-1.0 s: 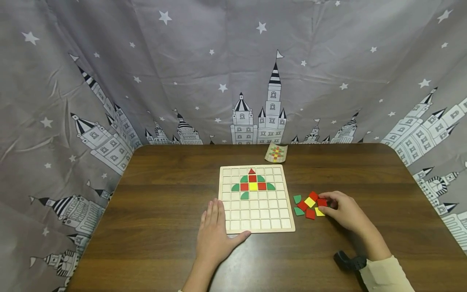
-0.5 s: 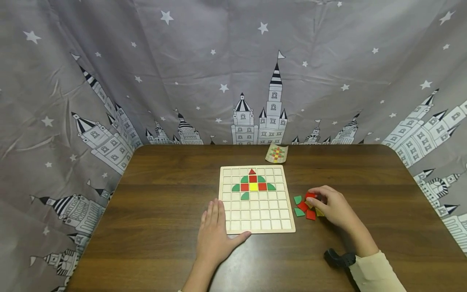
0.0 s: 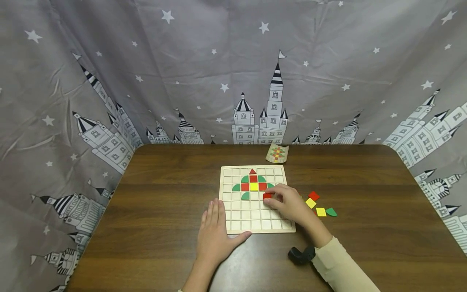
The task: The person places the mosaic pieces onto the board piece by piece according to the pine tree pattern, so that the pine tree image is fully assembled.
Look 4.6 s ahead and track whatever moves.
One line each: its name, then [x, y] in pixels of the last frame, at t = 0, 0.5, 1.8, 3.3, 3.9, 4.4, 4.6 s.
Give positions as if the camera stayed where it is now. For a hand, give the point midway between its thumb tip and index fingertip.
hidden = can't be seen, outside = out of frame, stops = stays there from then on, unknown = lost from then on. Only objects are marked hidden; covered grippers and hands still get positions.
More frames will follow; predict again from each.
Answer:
red square tile: [267, 196] [257, 198] stops
right hand: [256, 197] [244, 199] [242, 195] [249, 193] [307, 198] [317, 208] [318, 209]

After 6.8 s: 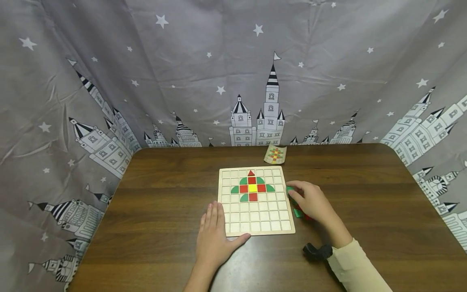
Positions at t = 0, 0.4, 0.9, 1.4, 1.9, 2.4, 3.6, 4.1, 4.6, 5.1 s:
green quarter-circle tile: [289, 190] [264, 194] stops
green quarter-circle tile: [297, 200] [297, 200] [297, 200] [297, 200] [297, 200] hidden [296, 199] [267, 200] [240, 209] [238, 210]
right hand: [278, 188] [253, 193] [250, 196] [249, 197] [250, 199] [270, 194] [282, 199] [257, 201] [231, 210] [228, 213]

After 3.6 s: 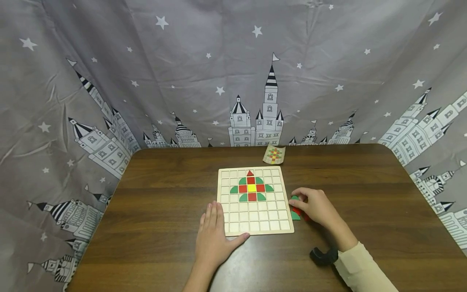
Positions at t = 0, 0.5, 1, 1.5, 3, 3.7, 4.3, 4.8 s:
green quarter-circle tile: [295, 199] [266, 200] [239, 208] [238, 209] stops
right hand: [280, 199] [256, 201] [230, 210] [228, 213] [226, 207] [225, 207] [226, 209] [233, 209]

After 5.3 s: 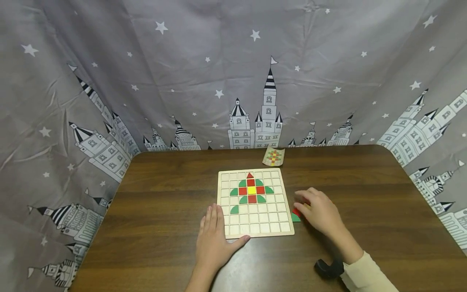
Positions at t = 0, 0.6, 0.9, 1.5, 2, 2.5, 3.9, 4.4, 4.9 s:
red square tile: [310, 200] [310, 200] [310, 199] [303, 196] [255, 204] [244, 207] stops
right hand: [284, 199] [301, 198] [301, 200] [293, 195] [246, 204] [235, 207] [233, 210] [246, 209] [291, 201]

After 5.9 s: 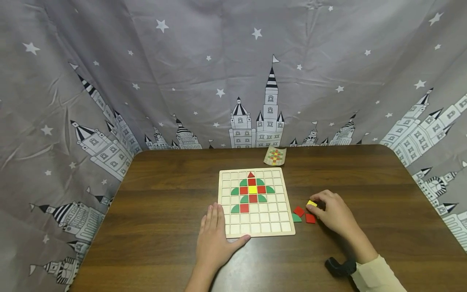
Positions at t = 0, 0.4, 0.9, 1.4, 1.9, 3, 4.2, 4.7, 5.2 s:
yellow square tile: [312, 204] [311, 203] [309, 202] [274, 203] [253, 210] stops
right hand: [299, 202] [299, 204] [296, 203] [262, 204] [241, 212] [241, 208] [254, 209] [298, 213] [301, 219]

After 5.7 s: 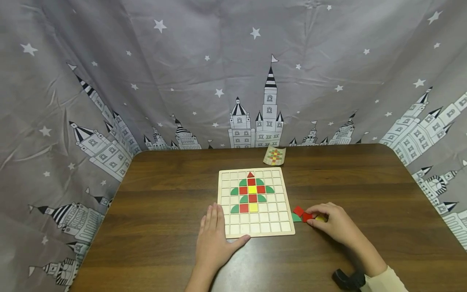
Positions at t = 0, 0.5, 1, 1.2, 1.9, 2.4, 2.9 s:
red square tile: [306, 217] [295, 207] [265, 204] stops
right hand: [297, 216] [284, 207] [256, 204] [253, 204] [252, 206] stops

